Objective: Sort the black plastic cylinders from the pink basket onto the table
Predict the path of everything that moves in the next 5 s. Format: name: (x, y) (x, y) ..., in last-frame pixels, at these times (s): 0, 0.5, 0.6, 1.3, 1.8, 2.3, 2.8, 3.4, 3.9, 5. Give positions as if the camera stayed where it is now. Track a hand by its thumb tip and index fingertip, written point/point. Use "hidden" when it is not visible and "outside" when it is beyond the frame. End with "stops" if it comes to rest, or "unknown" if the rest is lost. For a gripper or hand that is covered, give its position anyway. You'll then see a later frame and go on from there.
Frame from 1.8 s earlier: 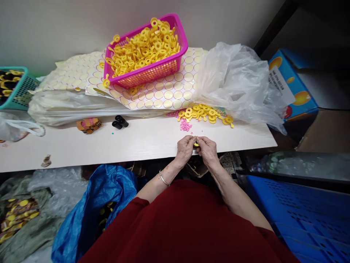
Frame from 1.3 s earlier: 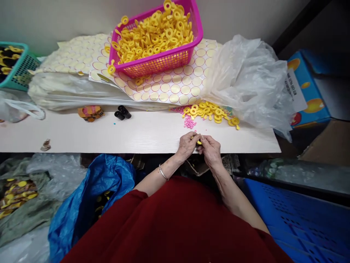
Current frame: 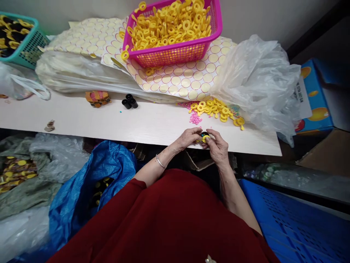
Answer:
yellow plastic ring with stem: (205, 139) (218, 138) (218, 137) hidden hidden hidden hidden hidden hidden (202, 134)
left hand: (200, 138)/(204, 133) (200, 141)/(203, 130) (202, 143)/(204, 134) (197, 139)/(198, 137) (199, 139)/(200, 136) (198, 139)/(200, 136) (199, 139)/(200, 136) (200, 138)/(199, 138) (199, 138)/(200, 137) (194, 138)/(200, 128)
right hand: (206, 137)/(205, 132) (223, 134)/(222, 134) (223, 135)/(221, 135) (200, 125)/(199, 128) (204, 127)/(200, 129) (208, 123)/(206, 126) (207, 126)/(206, 128) (203, 133)/(202, 137) (209, 132)/(207, 134) (201, 136)/(200, 132)

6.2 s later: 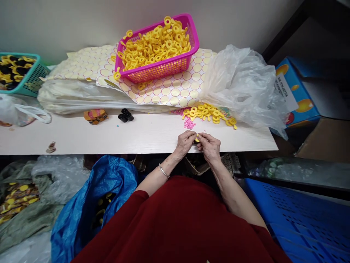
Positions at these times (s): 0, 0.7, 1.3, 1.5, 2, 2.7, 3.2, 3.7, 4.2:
black plastic cylinder: (197, 142) (198, 143) (204, 149) (211, 154) (223, 160) hidden hidden hidden hidden
yellow plastic ring with stem: (197, 140) (198, 140) (208, 148) (215, 153) (224, 164) (226, 179) (203, 177) hidden hidden
left hand: (198, 133)/(197, 137) (198, 133)/(197, 137) (213, 155)/(205, 143) (217, 160)/(212, 150) (227, 175)/(225, 162) (227, 189)/(230, 181) (203, 181)/(204, 181) (165, 136)/(164, 133) (134, 119)/(130, 119)
right hand: (197, 134)/(198, 135) (197, 134)/(198, 137) (211, 147)/(212, 148) (221, 151)/(215, 152) (234, 154)/(222, 159) (224, 182)/(223, 169) (198, 182)/(197, 172) (199, 163)/(195, 161) (201, 164)/(201, 166)

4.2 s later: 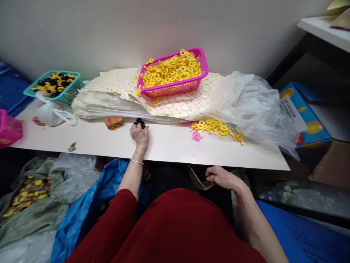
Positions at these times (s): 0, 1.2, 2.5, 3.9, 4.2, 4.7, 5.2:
black plastic cylinder: (142, 124) (194, 145) (196, 146) stops
yellow plastic ring with stem: hidden hidden hidden (206, 125) (204, 138) (198, 145) (199, 145)
left hand: (147, 127)/(144, 127) (197, 149)/(196, 143) (199, 150)/(199, 144) (199, 151)/(198, 145) (200, 151)/(199, 145) (200, 149)/(199, 145) (197, 143)/(199, 142)
right hand: (209, 177)/(208, 179) (210, 141)/(209, 144) (198, 143)/(197, 145) (200, 129)/(202, 126) (200, 140)/(203, 136) (197, 147)/(197, 145) (196, 147)/(195, 142)

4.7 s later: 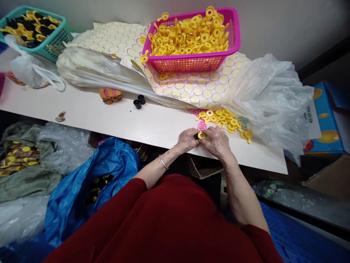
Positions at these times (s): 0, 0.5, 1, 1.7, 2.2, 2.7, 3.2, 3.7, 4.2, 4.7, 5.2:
black plastic cylinder: (197, 136) (200, 137) (201, 139) (200, 141) (205, 147) (204, 154) (204, 160) (203, 165) hidden hidden hidden
yellow plastic ring with stem: (201, 135) (202, 136) (202, 137) (201, 138) (207, 145) (218, 167) (216, 167) (206, 168) hidden hidden hidden
black plastic cylinder: (137, 104) (137, 104) (137, 104) (137, 104) (137, 104) (137, 104) (137, 104) (137, 104) (137, 101) (171, 120) (191, 131)
left hand: (203, 140)/(202, 135) (201, 133)/(203, 133) (203, 133)/(203, 135) (204, 131)/(203, 135) (212, 153)/(207, 145) (221, 171)/(216, 168) (219, 176)/(216, 164) (202, 169)/(204, 157) (143, 105)/(137, 99) (175, 124)/(172, 115) (196, 139)/(195, 125)
right hand: (201, 138)/(201, 135) (199, 138)/(199, 132) (207, 129)/(204, 135) (203, 129)/(204, 136) (225, 145)/(210, 143) (216, 170)/(216, 156) (222, 168)/(213, 158) (203, 169)/(202, 158) (203, 169)/(197, 165) (207, 156)/(203, 156) (202, 131)/(200, 133)

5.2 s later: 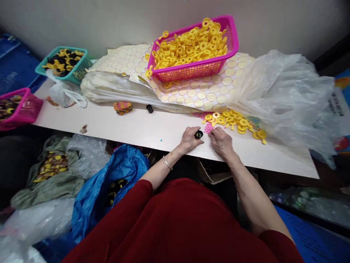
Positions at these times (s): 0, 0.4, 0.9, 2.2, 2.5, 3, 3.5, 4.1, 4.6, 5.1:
black plastic cylinder: (199, 134) (199, 135) (199, 135) (204, 138) stops
left hand: (204, 142)/(202, 128) (163, 142)/(165, 144) (181, 133)/(186, 132) (206, 144)/(206, 136) (206, 144)/(207, 137) (207, 144)/(207, 137) (206, 144)/(207, 136) (207, 144)/(207, 137) (209, 144)/(208, 140) (209, 144)/(207, 140)
right hand: (211, 134)/(209, 135) (216, 132)/(213, 135) (226, 138)/(222, 137) (222, 139)/(219, 140) (223, 137)/(221, 138) (228, 128)/(224, 130) (243, 141)/(243, 143) (247, 141)/(246, 143) (210, 138)/(209, 140) (209, 138)/(206, 141)

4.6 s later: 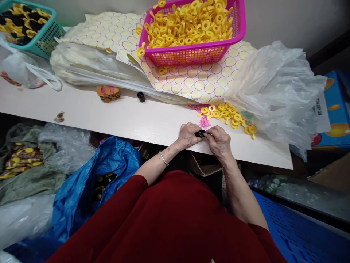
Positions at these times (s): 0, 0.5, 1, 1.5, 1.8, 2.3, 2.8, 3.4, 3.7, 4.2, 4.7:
black plastic cylinder: (200, 134) (199, 133) (197, 133) (199, 133) (200, 132) (197, 132) (198, 134) (207, 138) (205, 138) (207, 139) (210, 141)
yellow plastic ring with stem: (252, 130) (252, 130) (252, 130) (252, 130) (252, 130) (250, 129) (245, 131) (228, 137) (211, 139) stops
left hand: (202, 137)/(201, 133) (201, 137)/(200, 134) (200, 136)/(199, 134) (201, 139)/(201, 132) (201, 139)/(201, 132) (200, 139)/(200, 132) (200, 140)/(200, 133) (209, 145)/(209, 138) (208, 142)/(209, 138) (207, 143)/(208, 139) (213, 134)/(214, 139)
right hand: (204, 132)/(202, 134) (202, 132)/(199, 134) (200, 133)/(198, 136) (215, 133)/(214, 132) (216, 132)/(212, 133) (246, 130)/(247, 127) (246, 135)/(246, 131) (222, 138)/(224, 135) (208, 139)/(208, 136) (209, 140)/(208, 136) (212, 136)/(211, 135)

